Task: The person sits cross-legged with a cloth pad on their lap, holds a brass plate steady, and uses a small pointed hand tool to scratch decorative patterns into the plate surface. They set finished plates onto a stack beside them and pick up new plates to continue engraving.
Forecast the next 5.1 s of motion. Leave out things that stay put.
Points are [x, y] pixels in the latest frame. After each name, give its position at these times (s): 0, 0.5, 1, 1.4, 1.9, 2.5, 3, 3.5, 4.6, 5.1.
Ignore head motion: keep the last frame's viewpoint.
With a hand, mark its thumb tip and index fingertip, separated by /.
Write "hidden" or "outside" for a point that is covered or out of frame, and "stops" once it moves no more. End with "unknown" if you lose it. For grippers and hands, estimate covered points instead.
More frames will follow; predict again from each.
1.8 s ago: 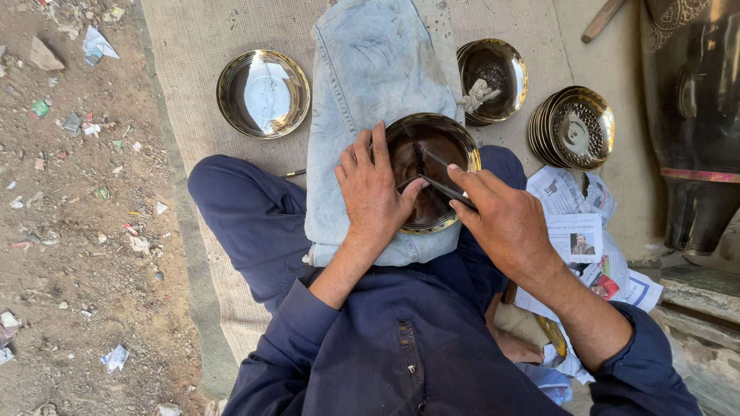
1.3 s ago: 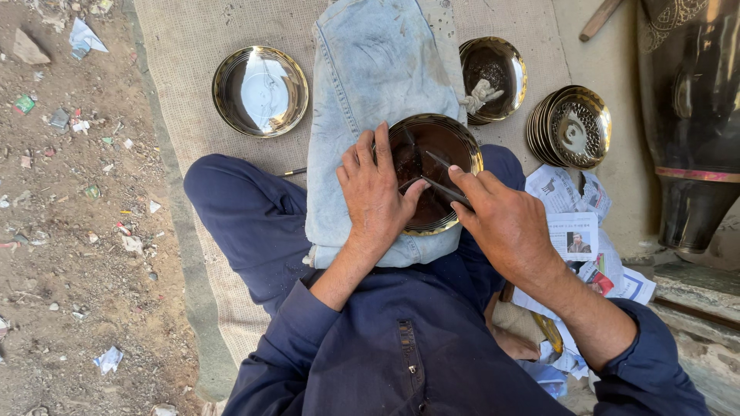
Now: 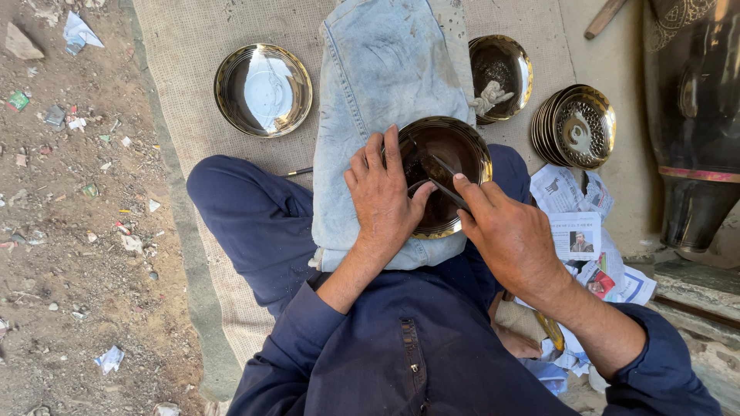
metal divider tool: [453, 185] [452, 186] [438, 171] [445, 172] [448, 173] [446, 174] [446, 182] [449, 186] [527, 109] [573, 149]
shiny brass plate: [435, 177] [432, 177] [427, 179] [429, 181] [429, 183] [427, 184] [429, 192] [430, 194] [269, 87] [263, 87]
shiny brass plate: [496, 77] [496, 77] [496, 77] [496, 77] [496, 77] [496, 77] [496, 77] [496, 77] [492, 78] [537, 112]
left hand: [431, 189]/[391, 127] [430, 190]/[391, 128] [407, 128]/[390, 135] [382, 177]/[365, 193] [378, 192]/[367, 207] [375, 193]/[363, 211] [374, 200]/[363, 218] [382, 172]/[368, 189] [262, 119]/[263, 140] [280, 161]/[284, 167]
right hand: [459, 216]/[459, 176] [456, 212]/[457, 169] [451, 179]/[444, 158] [452, 192]/[451, 163] [450, 194]/[452, 162] [448, 195]/[452, 161] [448, 202]/[447, 168] [450, 204]/[456, 171] [513, 99]/[519, 112] [562, 141]/[569, 135]

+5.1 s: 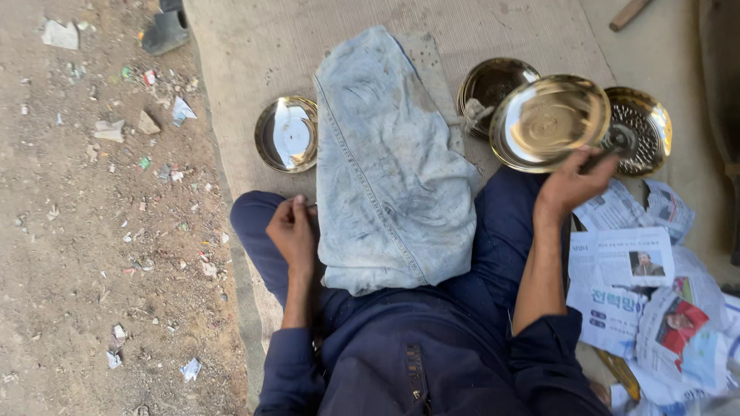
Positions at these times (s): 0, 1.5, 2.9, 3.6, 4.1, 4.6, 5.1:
metal divider tool: [601, 156] [449, 216] [442, 201] [437, 205] [438, 208] [436, 210] [468, 221]
shiny brass plate: [550, 122] [432, 207] [421, 210] stops
left hand: [301, 195]/[307, 200] [429, 220]/[381, 161] [377, 220]/[371, 233] [374, 224]/[366, 239] [374, 211]/[365, 228] [402, 165]/[386, 175] [382, 225]/[369, 243]
right hand: [587, 149]/[595, 142] [453, 240]/[451, 201] [446, 221]/[449, 188] [440, 226]/[450, 200] [441, 226]/[448, 200] [438, 225]/[447, 200] [457, 238]/[479, 204]

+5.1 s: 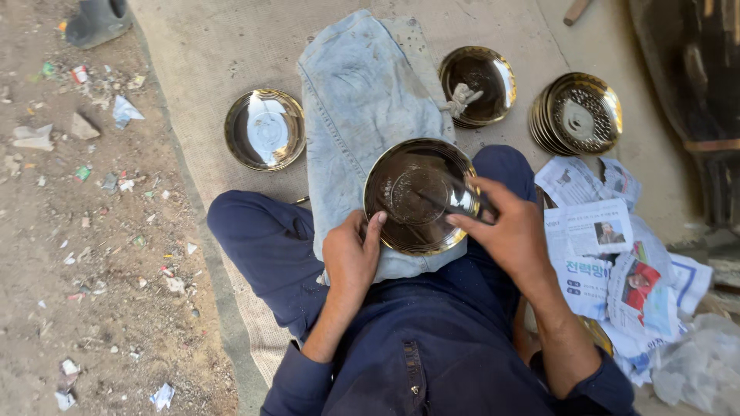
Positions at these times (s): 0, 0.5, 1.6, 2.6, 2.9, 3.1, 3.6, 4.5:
metal divider tool: [465, 202] [524, 113] [502, 173] [445, 197] [443, 198] [441, 196] [422, 179] [435, 185]
shiny brass plate: [422, 196] [234, 133] [264, 120] stops
shiny brass plate: [478, 86] [478, 86] [422, 188] [424, 189] [424, 190] [423, 190] [418, 192] [418, 194]
left hand: [380, 213]/[367, 233] [231, 167]/[249, 178] [418, 203]/[373, 157] [424, 203]/[386, 146] [425, 204]/[386, 147] [426, 204]/[387, 146] [408, 139]/[393, 145] [373, 184]/[364, 204]
right hand: [456, 219]/[473, 185] [514, 89]/[523, 98] [478, 175]/[480, 175] [451, 221]/[448, 179] [449, 223]/[446, 182] [449, 222]/[443, 180] [437, 193]/[422, 169] [439, 204]/[438, 172]

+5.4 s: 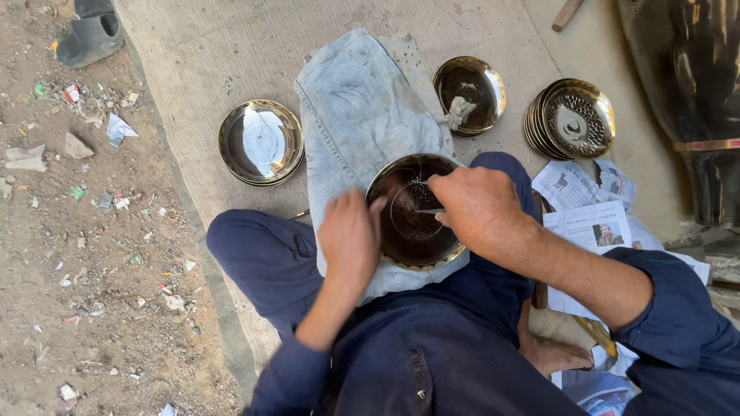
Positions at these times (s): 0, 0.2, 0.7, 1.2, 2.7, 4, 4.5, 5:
metal divider tool: [430, 202] [432, 202] [448, 218] [522, 192] [503, 203] [446, 210] [428, 194] [430, 202]
shiny brass plate: [420, 211] [420, 213] [423, 211] [250, 148] [265, 140] stops
shiny brass plate: [469, 94] [469, 94] [469, 94] [469, 94] [420, 204] [433, 205] [425, 207] [423, 212]
left hand: [384, 202]/[366, 209] [417, 158]/[400, 161] [374, 220]/[365, 240] [235, 171]/[249, 189] [433, 218]/[387, 167] [429, 219]/[392, 168] [413, 157]/[395, 163] [395, 184]/[376, 190]
right hand: [439, 219]/[444, 195] [439, 217]/[443, 196] [447, 238]/[460, 197] [509, 182]/[517, 184] [480, 225]/[499, 183] [455, 234]/[447, 191] [445, 205]/[432, 188] [444, 217]/[438, 195]

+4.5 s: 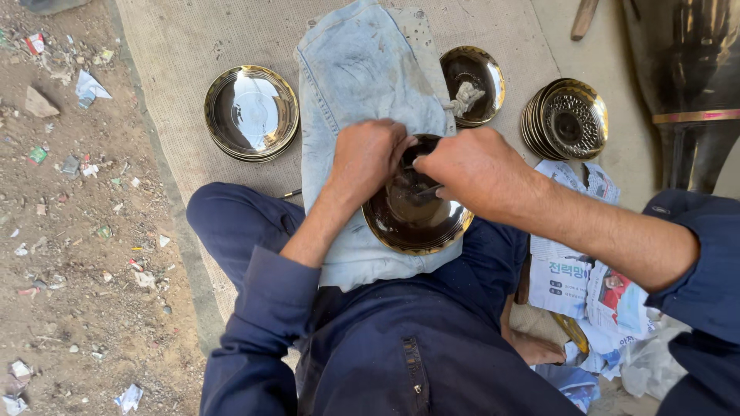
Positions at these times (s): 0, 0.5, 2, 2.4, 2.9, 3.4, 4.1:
metal divider tool: [425, 179] [427, 187] [434, 189] [449, 195] [522, 123] [515, 103] [614, 194]
shiny brass plate: [417, 194] [416, 198] [418, 199] [417, 197] [236, 119] [252, 109] [252, 109]
shiny brass plate: [469, 86] [469, 86] [469, 86] [469, 86] [469, 86] [479, 92] [544, 144]
left hand: [413, 139]/[393, 144] [392, 166]/[372, 171] [394, 153]/[377, 166] [377, 209]/[369, 217] [224, 152]/[242, 171] [286, 171]/[283, 176] [374, 194]/[365, 186]
right hand: [442, 192]/[431, 173] [440, 204]/[436, 181] [441, 206]/[441, 174] [454, 216]/[460, 179] [516, 102]/[515, 110] [507, 97]/[517, 93] [589, 177]/[602, 177]

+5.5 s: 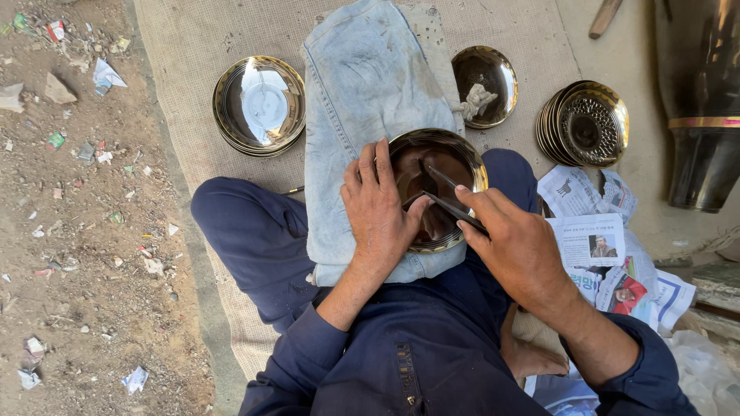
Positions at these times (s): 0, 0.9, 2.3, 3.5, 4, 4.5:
metal divider tool: [453, 200] [447, 185] [446, 189] [445, 192] [468, 213] [526, 141]
shiny brass plate: [430, 190] [425, 191] [424, 198] [422, 199] [412, 202] [252, 120]
left hand: [427, 204]/[382, 140] [410, 150]/[397, 138] [375, 212]/[363, 229] [371, 192]/[360, 210] [351, 196]/[344, 214] [242, 139]/[255, 162]
right hand: [458, 227]/[459, 187] [457, 209]/[444, 167] [448, 209]/[451, 174] [444, 212]/[451, 179] [460, 233]/[479, 199] [512, 139]/[523, 146]

